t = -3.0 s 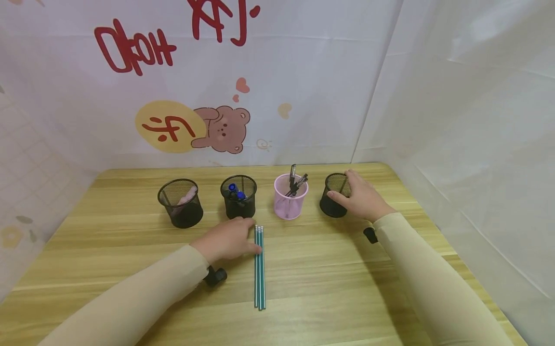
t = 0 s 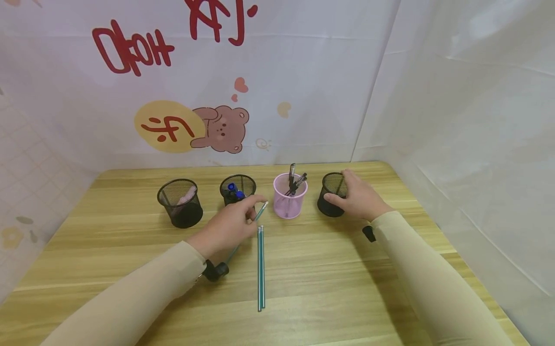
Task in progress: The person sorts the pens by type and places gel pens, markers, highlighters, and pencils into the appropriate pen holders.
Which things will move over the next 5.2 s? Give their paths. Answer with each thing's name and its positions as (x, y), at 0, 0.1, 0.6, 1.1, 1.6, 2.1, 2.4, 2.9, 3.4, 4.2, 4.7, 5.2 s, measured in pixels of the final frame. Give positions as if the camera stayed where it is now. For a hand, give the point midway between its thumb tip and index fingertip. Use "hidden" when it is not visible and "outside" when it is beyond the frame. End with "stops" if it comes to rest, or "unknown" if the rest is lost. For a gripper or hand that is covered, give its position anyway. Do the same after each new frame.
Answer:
green pencil with eraser: (242, 241) (248, 235) (269, 227) (285, 220) (302, 206) (318, 191) (332, 168) (338, 160) (339, 172) (334, 192) stops
left hand: (263, 212) (266, 210) (289, 198) (305, 194) (317, 183) (332, 172) (339, 162) (343, 157) (345, 170) (340, 184) (308, 199) (278, 212)

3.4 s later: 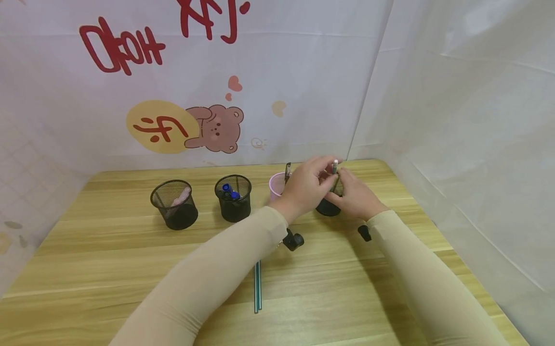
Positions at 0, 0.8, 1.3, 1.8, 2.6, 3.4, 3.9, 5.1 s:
green pencil with eraser: (335, 171) (330, 191) stops
green pencil with eraser: (256, 272) (256, 272) (256, 272) (256, 272) (256, 272) (255, 269) (246, 269) (234, 267)
left hand: (340, 168) (336, 182) (304, 198) (274, 212) (257, 235) (258, 241) (254, 239) (250, 239)

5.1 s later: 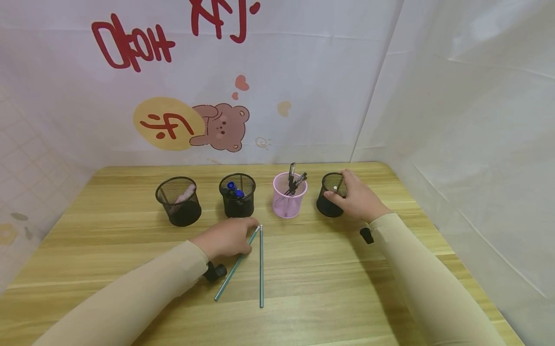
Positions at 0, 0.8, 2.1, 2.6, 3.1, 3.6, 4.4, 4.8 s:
green pencil with eraser: (238, 264) (236, 262) (245, 244) (249, 238) (253, 232) (263, 221) (284, 209) (298, 199)
left hand: (253, 238) (253, 238) (263, 221) (267, 214) (272, 208) (278, 202) (298, 190) (311, 185)

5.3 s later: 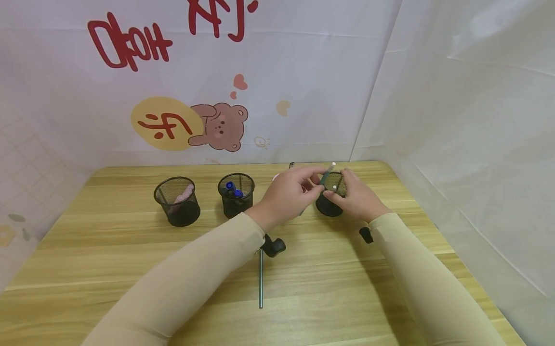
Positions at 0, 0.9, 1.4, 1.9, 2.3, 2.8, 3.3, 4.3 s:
green pencil with eraser: (317, 189) (333, 172) (339, 172) (337, 190) (337, 193) stops
left hand: (327, 179) (342, 165) (343, 171) (343, 179) (340, 186) (330, 199) (305, 208) (266, 234)

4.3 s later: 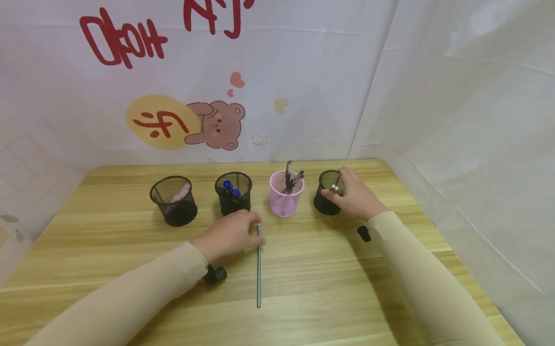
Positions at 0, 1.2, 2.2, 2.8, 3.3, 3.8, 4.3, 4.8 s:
green pencil with eraser: (258, 266) (245, 262) (245, 261) (252, 248) (258, 238) (263, 230) (271, 222) (280, 214)
left hand: (264, 233) (263, 242) (264, 242) (269, 231) (274, 222) (280, 215) (286, 208) (295, 201)

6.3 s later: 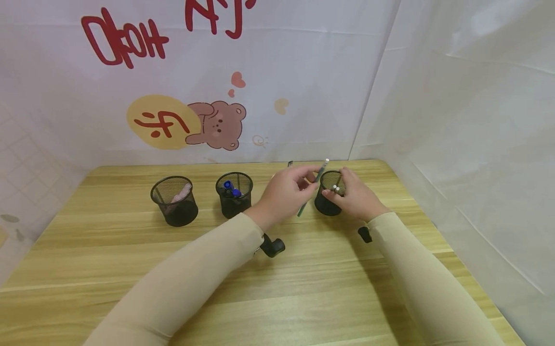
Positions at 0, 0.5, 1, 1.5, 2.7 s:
green pencil with eraser: (312, 189) (324, 173) (331, 168) (338, 171) hidden
left hand: (322, 177) (331, 168) (335, 164) (342, 169) unknown

